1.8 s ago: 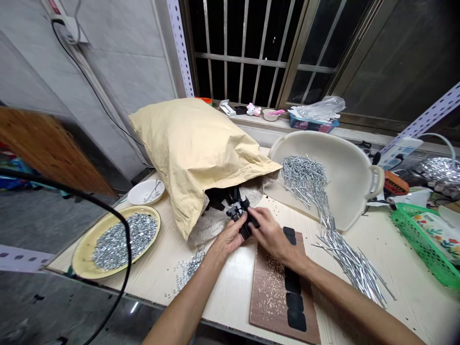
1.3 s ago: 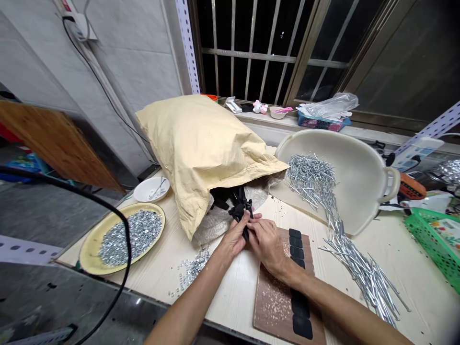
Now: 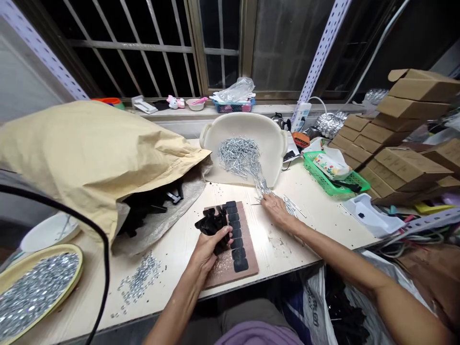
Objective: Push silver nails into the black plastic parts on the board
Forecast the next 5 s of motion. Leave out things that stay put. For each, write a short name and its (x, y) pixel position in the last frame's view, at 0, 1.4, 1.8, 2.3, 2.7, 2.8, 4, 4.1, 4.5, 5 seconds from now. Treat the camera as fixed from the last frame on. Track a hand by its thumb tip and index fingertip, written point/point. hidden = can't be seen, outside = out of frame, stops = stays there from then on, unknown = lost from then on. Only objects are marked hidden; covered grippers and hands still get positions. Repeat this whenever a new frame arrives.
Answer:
bunch of black plastic parts: (214, 225) (219, 233) (227, 234) (229, 237) (205, 233) (201, 232) (200, 225) (205, 225) (218, 227) (222, 225)
silver nail: hidden (270, 195) (229, 218) (217, 228) hidden hidden hidden hidden hidden hidden
silver nail: hidden hidden hidden hidden hidden hidden (260, 202) (260, 193) (214, 217) (221, 226)
left hand: (231, 228)/(229, 225) (234, 244)/(229, 237) (229, 245)/(230, 238) (230, 245)/(230, 237) (221, 242)/(217, 231) (220, 240)/(217, 232) (220, 233)/(218, 231) (222, 234)/(221, 233) (237, 237)/(234, 237) (236, 232)/(231, 228)
right hand: (267, 202)/(264, 205) (269, 195)/(266, 195) (231, 220)/(226, 219) (218, 228)/(210, 212) (264, 209)/(267, 212) (261, 206)/(262, 207) (265, 202)/(267, 205) (262, 197)/(261, 193) (217, 213)/(216, 194) (224, 221)/(219, 209)

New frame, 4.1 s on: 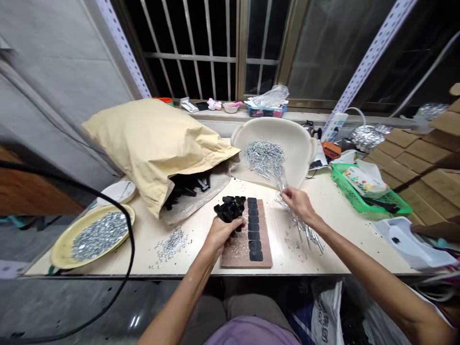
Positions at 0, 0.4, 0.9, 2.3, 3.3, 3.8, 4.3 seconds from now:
bunch of black plastic parts: (230, 209) (242, 211) (243, 212) (239, 205) (231, 194) (232, 195) (211, 193)
silver nail: (281, 192) (244, 199) (247, 208) hidden hidden hidden hidden
left hand: (244, 218)/(242, 218) (258, 223)/(255, 223) (255, 220)/(251, 216) (243, 214)/(241, 210) (232, 200)/(229, 192) (227, 197)/(228, 194) (220, 196)/(219, 191)
right hand: (282, 195)/(281, 192) (247, 196)/(247, 180) (250, 205)/(247, 194) (252, 186)/(257, 167) (231, 202)/(227, 195) (227, 201)/(227, 202) (213, 207)/(211, 201)

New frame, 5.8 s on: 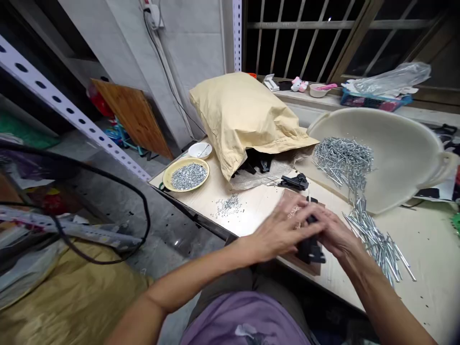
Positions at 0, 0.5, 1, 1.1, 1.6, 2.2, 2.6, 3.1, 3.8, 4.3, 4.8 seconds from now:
black plastic part with nail: hidden (302, 255) (313, 256) (316, 256) (328, 257) (340, 261) (345, 264) (387, 235) (388, 226) (379, 222) hidden
left hand: (297, 235)/(316, 226) (242, 207)/(239, 210) (252, 205)/(251, 207) (259, 206)/(257, 207) (270, 210)/(268, 208) (281, 213)/(280, 210) (291, 216)/(289, 212) (305, 223)/(305, 209) (299, 221)/(302, 208) stops

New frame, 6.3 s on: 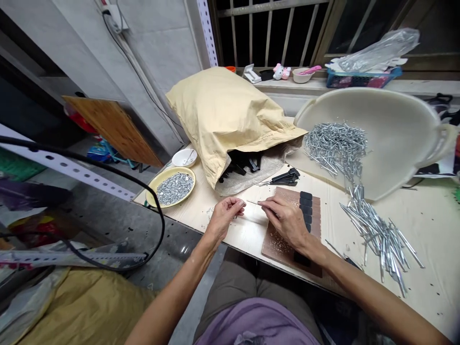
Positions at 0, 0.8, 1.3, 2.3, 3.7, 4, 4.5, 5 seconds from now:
black plastic part with nail: (277, 211) (298, 218) (300, 223) (316, 225) (331, 209) (340, 232) (349, 232) (355, 246)
left hand: (243, 202)/(243, 204) (266, 205)/(265, 206) (272, 210)/(270, 207) (292, 212)/(289, 206) (291, 214)/(290, 206) (291, 214)/(290, 206) (290, 215)/(291, 207) (288, 217)/(291, 209)
right hand: (266, 210)/(258, 205) (285, 217)/(276, 210) (289, 218)/(284, 216) (311, 216)/(305, 217) (326, 200)/(323, 203) (322, 227)/(319, 231) (323, 220)/(321, 223) (336, 233)/(333, 231)

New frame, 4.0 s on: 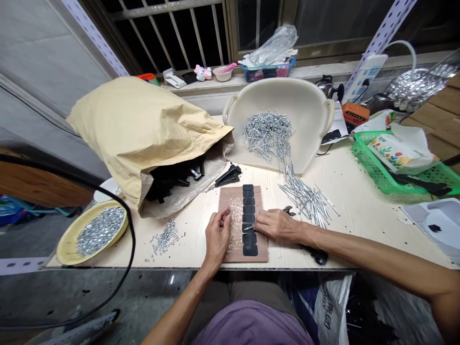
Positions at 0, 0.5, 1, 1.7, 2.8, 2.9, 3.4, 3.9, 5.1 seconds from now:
black plastic part with nail: (287, 212) (292, 210) (294, 223) (300, 230) stops
black plastic part with nail: hidden hidden hidden (223, 185) (230, 224) (232, 223) (257, 226) (267, 225) (275, 226)
left hand: (229, 217)/(229, 208) (228, 218)/(230, 209) (225, 222)/(228, 212) (168, 240)/(175, 235) (191, 222)/(194, 222) (192, 221)/(195, 222) (202, 219)/(204, 218) (214, 220)/(216, 214) (226, 216)/(227, 212)
right hand: (258, 219)/(260, 222) (258, 211)/(260, 213) (265, 221)/(266, 219) (216, 184)/(210, 183) (210, 226)/(201, 218) (213, 226)/(203, 218) (222, 225)/(213, 218) (229, 222)/(229, 220) (238, 218)/(237, 217)

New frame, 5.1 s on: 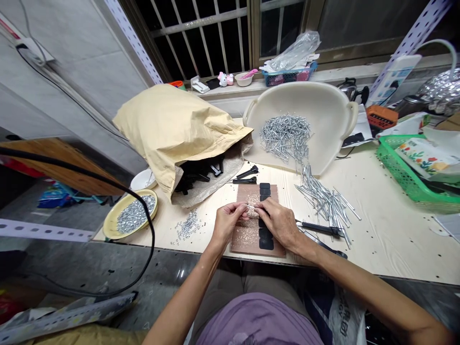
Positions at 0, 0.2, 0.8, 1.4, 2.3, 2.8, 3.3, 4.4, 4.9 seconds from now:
black plastic part with nail: (293, 219) (297, 218) (296, 218) (297, 218) (306, 193) (303, 196) (303, 202) (317, 247) (316, 246)
left hand: (247, 206)/(247, 204) (249, 205)/(249, 207) (248, 206)/(248, 206) (249, 207)/(250, 206) (246, 212)/(243, 202) (242, 211)/(242, 202) (242, 211)/(243, 202) (239, 217)/(241, 207) (182, 226)/(187, 221)
right hand: (258, 209)/(257, 209) (259, 209)/(258, 209) (257, 208)/(258, 209) (258, 209)/(259, 211) (273, 199)/(273, 204) (271, 202)/(270, 209) (272, 203)/(274, 209) (292, 235)/(297, 239) (236, 179)/(235, 180)

